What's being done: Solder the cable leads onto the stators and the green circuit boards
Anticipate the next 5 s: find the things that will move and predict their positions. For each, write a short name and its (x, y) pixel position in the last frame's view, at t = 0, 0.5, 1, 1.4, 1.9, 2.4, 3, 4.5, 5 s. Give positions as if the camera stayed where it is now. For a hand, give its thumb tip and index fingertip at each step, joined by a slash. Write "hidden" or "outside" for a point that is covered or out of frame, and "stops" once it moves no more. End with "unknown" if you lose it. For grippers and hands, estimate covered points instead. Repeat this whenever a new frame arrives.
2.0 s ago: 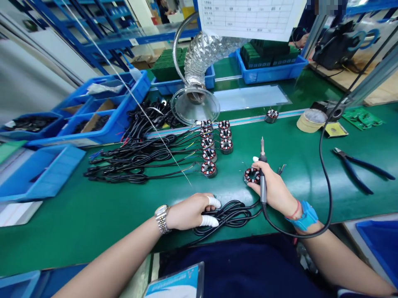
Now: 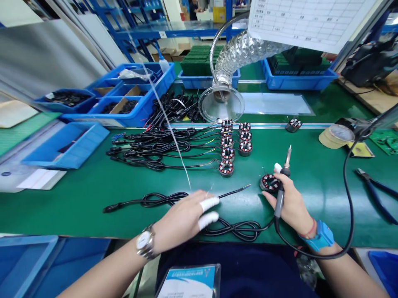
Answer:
soldering iron: (283, 184) (274, 188) (269, 196) (272, 198) (277, 197) (265, 205) (258, 200) (289, 178) (288, 177)
round copper-wound stator: (269, 185) (263, 190) (262, 195) (263, 196) (266, 199) (257, 207) (251, 201) (253, 195) (253, 195)
bundled black cable: (163, 199) (158, 201) (155, 211) (153, 212) (152, 215) (149, 211) (146, 211) (154, 205) (154, 205)
thin solder wire: (170, 128) (166, 126) (183, 125) (184, 123) (205, 120) (193, 122) (193, 124) (196, 123) (197, 124)
left hand: (218, 217)/(222, 203) (215, 193)/(219, 191) (223, 198)/(225, 197) (215, 194)/(226, 180) (247, 200)/(249, 200) (238, 197)/(237, 205) (238, 199)/(236, 205) (237, 190)/(236, 193) (237, 190)/(236, 194)
right hand: (266, 193)/(272, 175) (263, 200)/(264, 180) (253, 200)/(253, 189) (255, 198)/(257, 186) (253, 200)/(262, 184) (249, 205)/(253, 191) (248, 200)/(247, 191) (273, 179)/(270, 180) (272, 178)/(269, 180)

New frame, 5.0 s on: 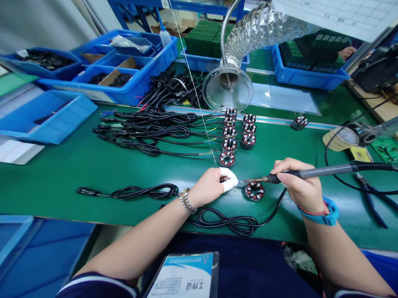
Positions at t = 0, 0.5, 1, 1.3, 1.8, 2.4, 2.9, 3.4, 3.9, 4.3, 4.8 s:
soldering iron: (295, 175) (294, 174) (293, 174) (297, 173) (300, 171) (258, 196) (267, 185) (269, 189) (265, 196) (266, 190) (261, 197)
thin solder wire: (200, 108) (200, 109) (201, 110) (200, 110) (200, 109) (191, 99) (183, 95) (192, 94) (202, 94) (200, 96) (199, 99)
left hand: (237, 184)/(236, 187) (237, 184)/(236, 187) (237, 183)/(237, 186) (237, 183)/(237, 187) (238, 184)/(238, 187) (236, 182)/(237, 186) (238, 187)/(239, 188) (237, 186)/(237, 190) (242, 190)/(240, 195) (241, 189)/(239, 194) (239, 188)/(236, 192)
right hand: (278, 174)/(274, 176) (276, 174)/(272, 175) (276, 174)/(272, 175) (283, 172)/(278, 172) (284, 169)/(282, 162) (245, 193)/(240, 187) (245, 187)/(251, 168) (245, 189)/(253, 171) (250, 191)/(247, 181) (252, 190)/(250, 176) (250, 194)/(243, 183)

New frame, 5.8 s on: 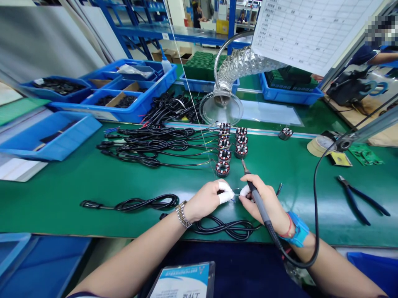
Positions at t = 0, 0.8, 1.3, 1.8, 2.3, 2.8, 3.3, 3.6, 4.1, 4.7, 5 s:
soldering iron: (256, 196) (294, 202) (290, 200) (289, 199) (294, 197) (294, 192) (251, 208) (254, 209) (265, 204) stops
thin solder wire: (198, 120) (200, 125) (200, 125) (200, 125) (200, 125) (200, 125) (199, 124) (198, 121) (216, 121) (203, 116) (198, 116)
left hand: (233, 195)/(231, 200) (233, 197)/(232, 202) (233, 197)/(232, 202) (233, 197)/(233, 202) (234, 198)/(233, 203) (234, 199)/(233, 204) (236, 197)/(234, 201) (234, 196)/(235, 197) (231, 199)/(238, 196) (227, 194)/(228, 199) (237, 201)/(238, 205)
right hand: (244, 199)/(241, 182) (276, 199)/(271, 199) (272, 198)/(267, 198) (271, 197)/(266, 199) (277, 195)/(271, 195) (277, 191)/(276, 179) (242, 207)/(235, 203) (244, 206)/(239, 200) (245, 203)/(248, 191) stops

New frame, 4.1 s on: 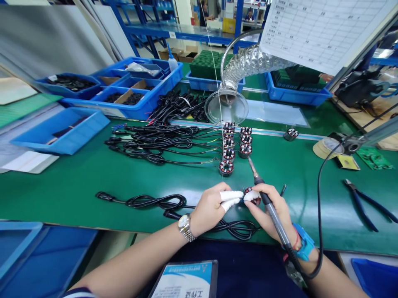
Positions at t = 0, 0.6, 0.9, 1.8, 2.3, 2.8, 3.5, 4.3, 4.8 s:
soldering iron: (269, 204) (268, 204) (267, 202) (262, 209) (266, 203) (302, 219) (298, 217) (297, 216) (301, 215)
thin solder wire: (221, 120) (208, 115) (203, 114) (206, 117) (207, 119) (208, 122) stops
left hand: (234, 199)/(241, 196) (231, 193)/(231, 199) (240, 201)/(241, 205) (241, 199)/(241, 204) (238, 197)/(239, 203) (238, 201)/(238, 206) stops
right hand: (248, 203)/(251, 191) (248, 203)/(251, 189) (248, 204)/(251, 190) (255, 207)/(246, 201) (252, 201)/(252, 188) (286, 216)/(277, 208) stops

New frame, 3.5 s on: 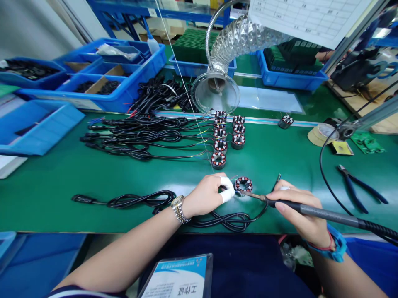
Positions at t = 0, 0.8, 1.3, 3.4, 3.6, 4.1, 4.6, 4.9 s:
soldering iron: (294, 207) (293, 207) (297, 206) (354, 161) (350, 157) (257, 191) (282, 177) (283, 179)
round copper-wound stator: (243, 186) (243, 186) (243, 186) (243, 186) (243, 186) (245, 186) (262, 198) (262, 198)
bundled black cable: (142, 200) (143, 200) (143, 200) (144, 201) (142, 201) (138, 200) (137, 194) (138, 195)
thin solder wire: (193, 112) (193, 112) (194, 112) (191, 106) (189, 103) (147, 98) (174, 97) (172, 99)
left hand: (230, 194)/(231, 199) (231, 194)/(232, 199) (232, 194)/(232, 199) (233, 193)/(232, 199) (235, 191)/(233, 199) (212, 178)/(218, 165) (221, 184)/(216, 195) (220, 185)/(215, 196)
right hand: (277, 207)/(269, 199) (277, 207)/(268, 200) (279, 206)/(270, 199) (345, 156)/(340, 148) (338, 145)/(339, 140) (246, 199)/(242, 188) (260, 179)/(257, 176) (260, 179)/(258, 176)

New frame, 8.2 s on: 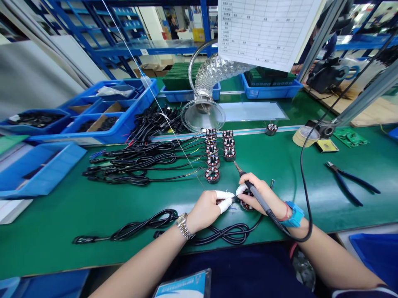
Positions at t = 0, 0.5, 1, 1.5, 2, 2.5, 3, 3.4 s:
soldering iron: (255, 193) (254, 196) (259, 210) (257, 208) (256, 210) (257, 205) (255, 198) (234, 168)
round copper-wound stator: (246, 200) (245, 201) (247, 200) (246, 200) (245, 200) (245, 197) (243, 196) (229, 165)
bundled black cable: (146, 225) (147, 226) (148, 225) (150, 225) (147, 226) (146, 226) (142, 218) (140, 159)
thin solder wire: (172, 128) (168, 129) (181, 131) (177, 130) (179, 131) (107, 129) stops
left hand: (232, 202)/(237, 203) (229, 207)/(234, 199) (235, 210)/(239, 208) (235, 210)/(238, 210) (234, 208)/(238, 210) (217, 213)/(222, 201) (134, 221)/(143, 214) (129, 162)/(132, 158)
right hand: (240, 197)/(240, 185) (244, 199)/(239, 191) (250, 209)/(245, 204) (246, 209)/(244, 201) (246, 208)/(242, 199) (248, 207)/(246, 197) (253, 205)/(241, 198) (235, 172)/(225, 165)

